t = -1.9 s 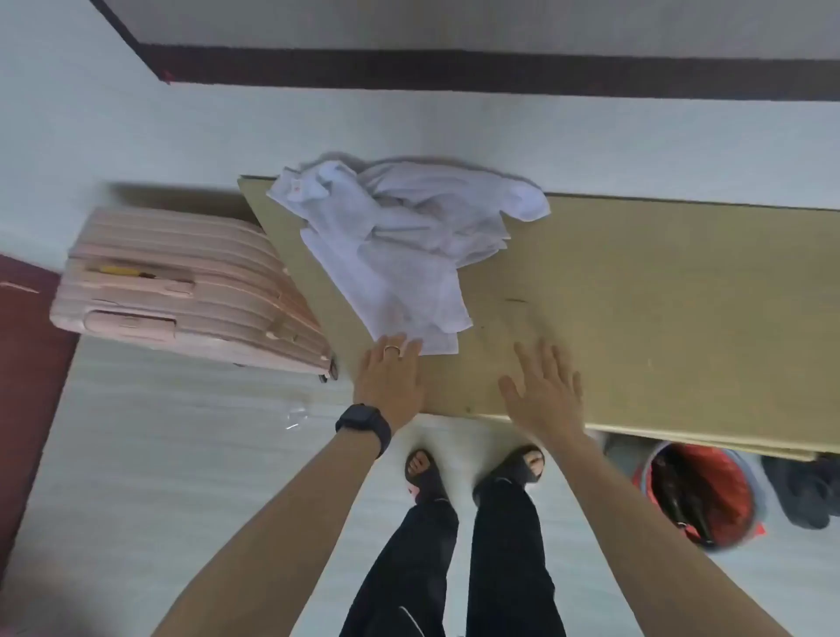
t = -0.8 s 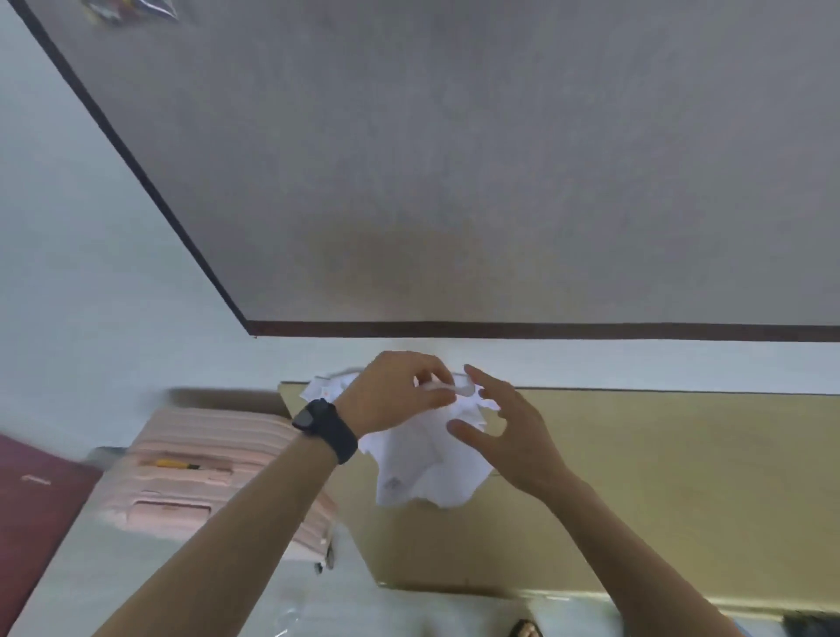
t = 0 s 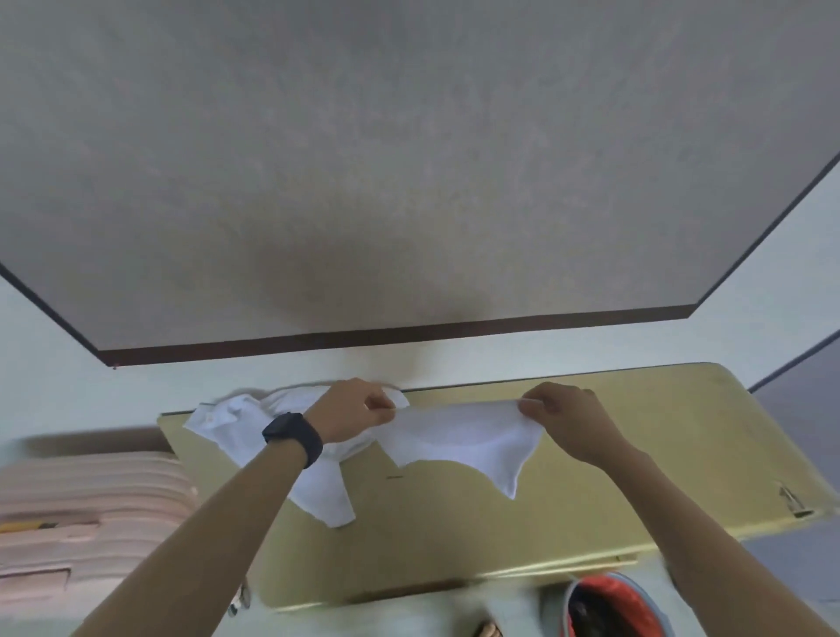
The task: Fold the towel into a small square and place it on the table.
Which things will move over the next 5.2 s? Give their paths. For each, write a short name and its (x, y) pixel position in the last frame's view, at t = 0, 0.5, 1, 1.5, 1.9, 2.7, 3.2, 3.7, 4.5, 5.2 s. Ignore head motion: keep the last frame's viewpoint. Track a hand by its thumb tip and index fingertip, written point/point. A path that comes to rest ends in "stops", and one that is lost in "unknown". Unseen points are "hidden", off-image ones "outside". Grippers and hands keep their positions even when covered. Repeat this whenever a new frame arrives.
small white towel: (462, 437) (502, 437) (516, 489) (485, 454) (481, 460) (481, 471) stops
left hand: (393, 412)/(392, 413) (448, 408)/(443, 415) (450, 460)/(448, 461) (438, 418)/(438, 421) (433, 456)/(426, 454) (435, 498)/(429, 501) (437, 495)/(422, 493) (462, 510)/(462, 503) (447, 496)/(455, 505) (478, 478)/(465, 452)
right hand: (527, 400)/(521, 410) (574, 417)/(567, 417) (586, 457)/(584, 457) (534, 409)/(532, 413) (538, 462)/(539, 456) (542, 483)/(542, 483) (540, 485)/(550, 481) (518, 505)/(513, 495) (521, 506)/(518, 504) (502, 472)/(500, 451)

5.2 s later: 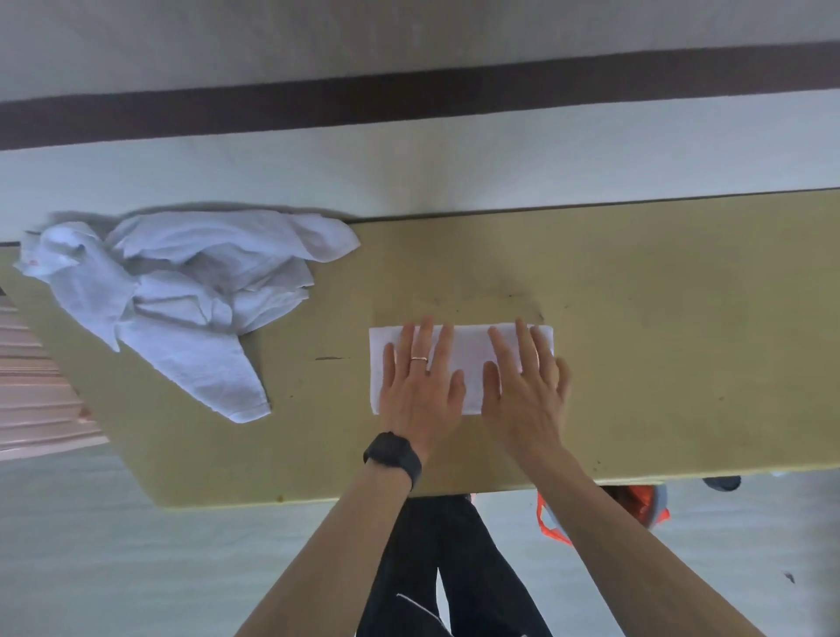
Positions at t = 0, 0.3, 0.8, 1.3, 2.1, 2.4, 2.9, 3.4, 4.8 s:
small white towel: (466, 368) (461, 369) (457, 371) (472, 384) (466, 362) (504, 268) (463, 289) (446, 430) (448, 385)
left hand: (456, 373)/(443, 331) (461, 393)/(431, 335) (435, 386)/(416, 340) (507, 326)/(521, 316) (516, 299)/(519, 294) (497, 189)/(498, 183) (427, 334)/(430, 325) (407, 521)/(412, 510) (405, 341)/(410, 336)
right hand: (495, 366)/(499, 333) (480, 373)/(509, 329) (530, 381)/(571, 359) (536, 389)/(543, 388) (549, 366)/(559, 367) (588, 245)/(610, 248) (531, 346)/(535, 342) (500, 531)/(508, 520) (489, 345)/(480, 343)

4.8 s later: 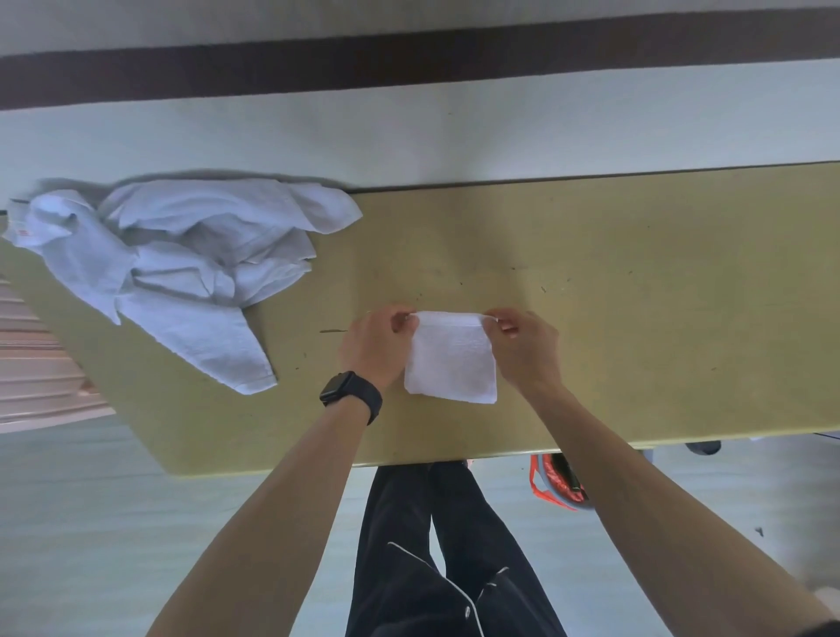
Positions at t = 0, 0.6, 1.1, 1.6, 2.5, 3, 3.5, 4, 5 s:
small white towel: (451, 356) (447, 353) (437, 354) (448, 355) (452, 357) (447, 358) (447, 362) (187, 496) outside
left hand: (410, 313)/(414, 308) (406, 306)/(391, 313) (413, 375)/(398, 404) (427, 365)/(421, 328) (435, 363)/(424, 313) (414, 357)/(384, 349) (413, 352)/(408, 356) (212, 522)/(155, 441) unknown
right hand: (492, 317)/(483, 315) (484, 318)/(491, 305) (430, 351)/(419, 317) (486, 351)/(493, 314) (464, 367)/(484, 322) (474, 357)/(509, 343) (473, 359)/(474, 358) (216, 494)/(199, 496) outside

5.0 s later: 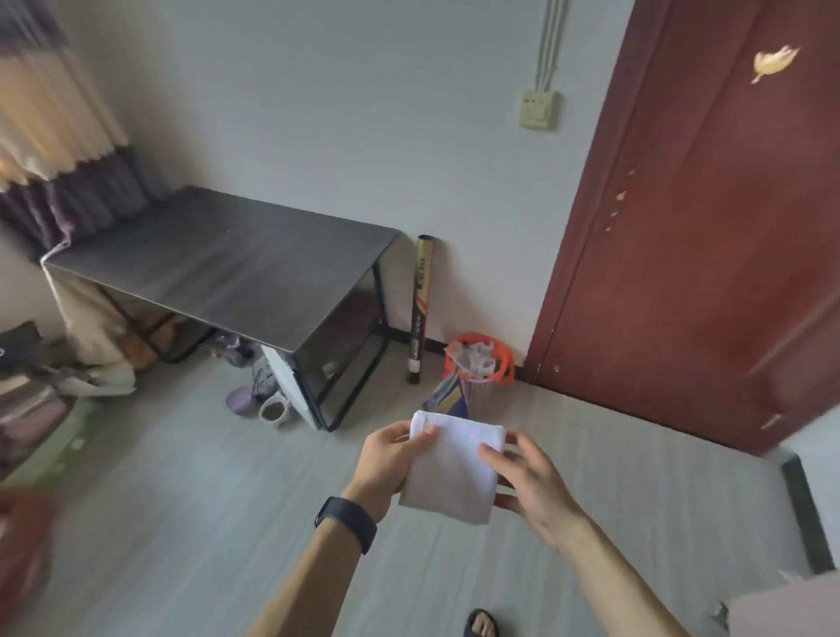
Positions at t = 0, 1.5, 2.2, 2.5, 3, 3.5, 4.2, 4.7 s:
small white towel: (453, 466) (182, 268) (230, 257) (231, 258) (230, 260) (230, 260) hidden hidden
left hand: (440, 430)/(440, 436) (170, 265)/(174, 263) (224, 251)/(228, 251) (225, 258)/(235, 249) (217, 256)/(229, 248) (220, 230)/(242, 226) (159, 395)/(196, 404) outside
right hand: (480, 450)/(483, 443) (197, 266)/(202, 267) (244, 259)/(251, 259) (244, 257)/(257, 257) (231, 256)/(246, 250) (197, 244)/(216, 240) (31, 454)/(59, 486) outside

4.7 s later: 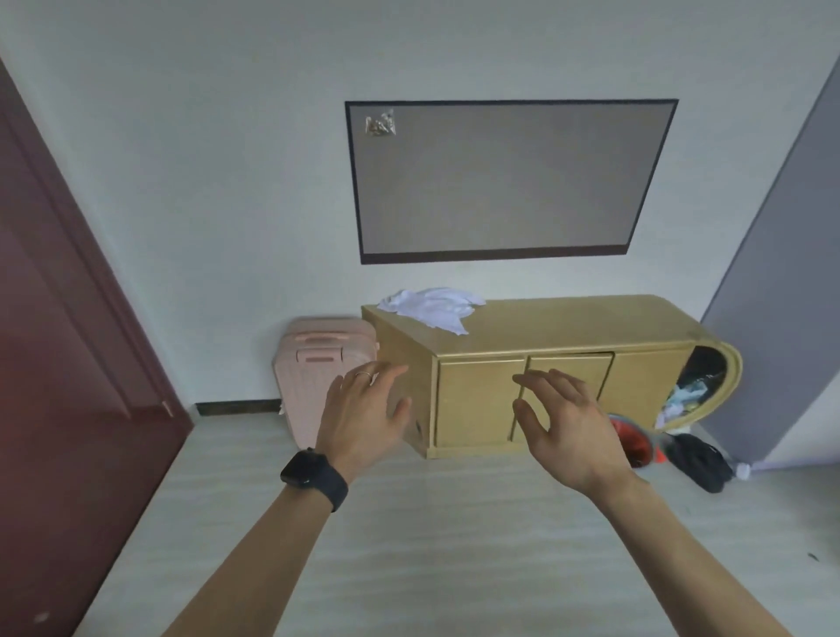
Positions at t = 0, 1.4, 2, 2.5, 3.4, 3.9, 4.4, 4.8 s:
small white towel: (442, 318) (442, 318) (442, 306) (471, 232) (498, 229) (508, 270) (517, 304) (513, 305)
left hand: (403, 397)/(402, 372) (462, 326)/(459, 329) (454, 305)/(453, 312) (476, 216)/(475, 219) (480, 205)/(483, 203) (490, 264)/(492, 267) (489, 289)/(488, 293) (491, 297)/(491, 301)
right hand: (522, 403)/(515, 382) (492, 326)/(492, 325) (483, 334)/(484, 324) (477, 227)/(477, 224) (517, 228)/(517, 229) (534, 268)/(534, 268) (535, 291)/(534, 292) (535, 295)/(533, 298)

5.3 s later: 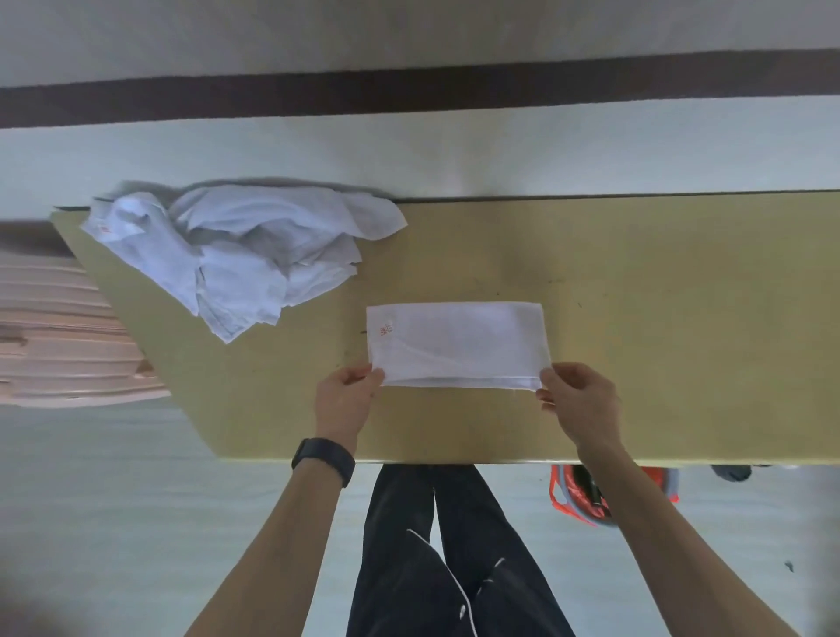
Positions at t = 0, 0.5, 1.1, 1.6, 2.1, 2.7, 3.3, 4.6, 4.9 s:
small white towel: (457, 344) (453, 353) (451, 360) (451, 358) (449, 362) (443, 368) (450, 363) (468, 192) (441, 277)
left hand: (381, 371)/(373, 371) (368, 372)/(365, 375) (380, 397)/(368, 376) (427, 396)/(426, 387) (405, 391)/(414, 395) (415, 403)/(415, 413) (452, 403)/(441, 400) (436, 172)/(432, 169) (408, 328)/(406, 322)
right hand: (549, 371)/(544, 370) (541, 390)/(536, 392) (528, 404)/(541, 393) (494, 408)/(492, 392) (499, 412)/(495, 412) (513, 434)/(496, 412) (510, 424)/(519, 401) (532, 193)/(523, 192) (494, 328)/(490, 326)

